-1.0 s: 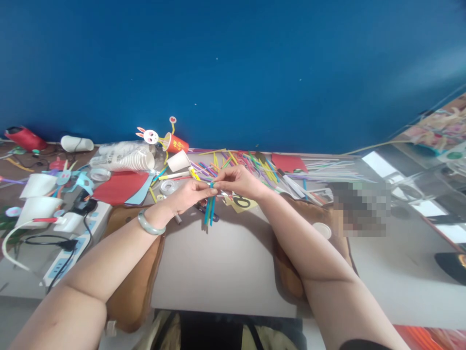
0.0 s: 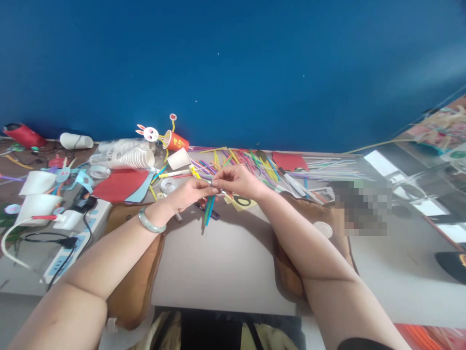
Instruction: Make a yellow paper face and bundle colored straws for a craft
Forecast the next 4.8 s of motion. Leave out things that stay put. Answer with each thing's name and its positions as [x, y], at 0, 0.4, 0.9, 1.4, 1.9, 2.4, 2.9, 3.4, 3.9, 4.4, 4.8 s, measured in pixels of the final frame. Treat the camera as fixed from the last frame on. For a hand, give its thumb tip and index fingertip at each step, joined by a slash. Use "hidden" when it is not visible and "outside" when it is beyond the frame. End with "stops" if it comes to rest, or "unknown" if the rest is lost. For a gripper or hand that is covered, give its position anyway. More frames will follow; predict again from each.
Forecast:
left hand: [221, 192]/[219, 194] [220, 188]/[218, 188] [220, 188]/[218, 188] [220, 188]/[216, 188] [220, 188]/[215, 187] [219, 186]/[216, 184] [219, 188]/[215, 186] [215, 190]/[212, 189] stops

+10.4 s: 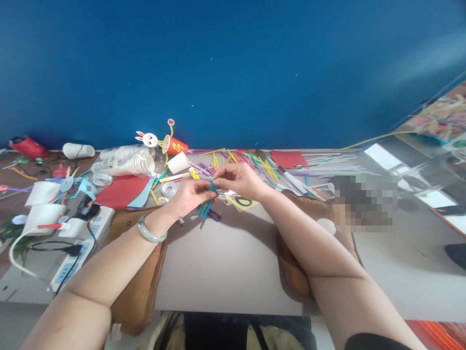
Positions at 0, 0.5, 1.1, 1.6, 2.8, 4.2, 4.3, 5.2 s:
bundle of blue and green straws: [208, 200] [209, 195] [212, 191] [209, 198] [205, 194] [206, 196] [206, 196] [207, 202]
left hand: [221, 196]/[219, 192] [220, 199]/[224, 192] [222, 195]/[225, 195] [223, 189]/[223, 193] [216, 180]/[217, 187] [217, 182]/[221, 186] [217, 182]/[222, 186] [221, 186]/[222, 191]

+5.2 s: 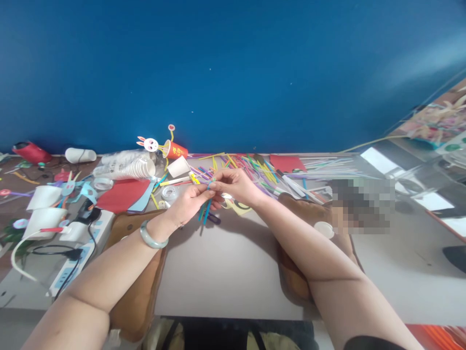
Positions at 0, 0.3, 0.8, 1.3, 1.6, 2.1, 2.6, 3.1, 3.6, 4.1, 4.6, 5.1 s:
bundle of blue and green straws: [206, 205] [207, 205] [207, 204] [207, 201] [208, 201] [199, 184] [197, 179] [197, 182] [199, 188] [206, 200] stops
left hand: [220, 189]/[221, 194] [220, 189]/[222, 193] [220, 190]/[221, 195] [218, 187]/[219, 191] [218, 188]/[219, 192] [202, 172]/[205, 173] [200, 170]/[203, 171] [200, 170]/[203, 172] [205, 175]/[207, 176] [219, 188]/[218, 192] stops
right hand: [209, 185]/[215, 188] [208, 184]/[216, 187] [207, 185]/[215, 187] [210, 179]/[212, 185] [211, 179]/[211, 180] [201, 194]/[200, 176] [199, 197]/[206, 198] [195, 201]/[202, 208] [203, 199]/[206, 195] [209, 174]/[214, 181] [210, 172]/[215, 179] [211, 171]/[215, 178]

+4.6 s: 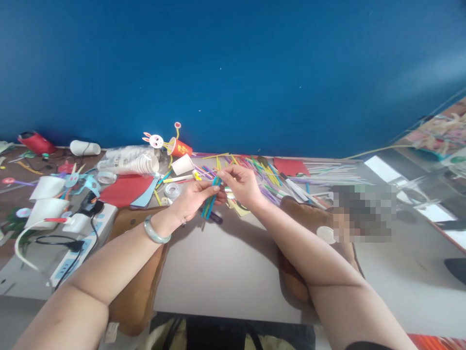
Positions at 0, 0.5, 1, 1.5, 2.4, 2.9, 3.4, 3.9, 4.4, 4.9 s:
bundle of blue and green straws: [211, 197] [212, 197] [212, 197] [210, 194] [208, 187] [208, 187] [208, 188] stops
left hand: [224, 186]/[223, 191] [223, 185]/[224, 190] [223, 185]/[223, 189] [220, 182]/[223, 184] [212, 175]/[216, 175] [215, 177]/[219, 178] [213, 176]/[218, 179] stops
right hand: [217, 170]/[220, 178] [218, 169]/[220, 177] [219, 170]/[220, 175] [216, 175]/[217, 181] [205, 187]/[211, 190] [202, 193]/[207, 202] [201, 195]/[203, 203] [201, 194]/[208, 204] stops

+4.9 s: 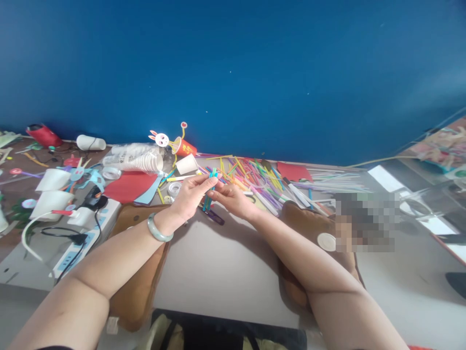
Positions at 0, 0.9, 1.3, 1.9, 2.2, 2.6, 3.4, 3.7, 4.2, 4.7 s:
bundle of blue and green straws: [210, 189] [209, 188] [207, 185] [213, 198] [213, 197] [213, 197] [208, 187] [210, 185] [209, 188] [212, 189]
left hand: [218, 176]/[222, 183] [216, 174]/[219, 183] [214, 171]/[217, 178] [227, 184]/[227, 189] [227, 183]/[226, 189] [227, 184]/[225, 190] [218, 175]/[220, 178] stops
right hand: [206, 192]/[211, 205] [204, 196]/[214, 207] [219, 188]/[214, 188] [219, 177]/[221, 182] [220, 175]/[221, 181] [220, 175]/[223, 180] [219, 174]/[223, 176] [207, 189]/[212, 193] [204, 193]/[214, 202] [206, 191]/[217, 202]

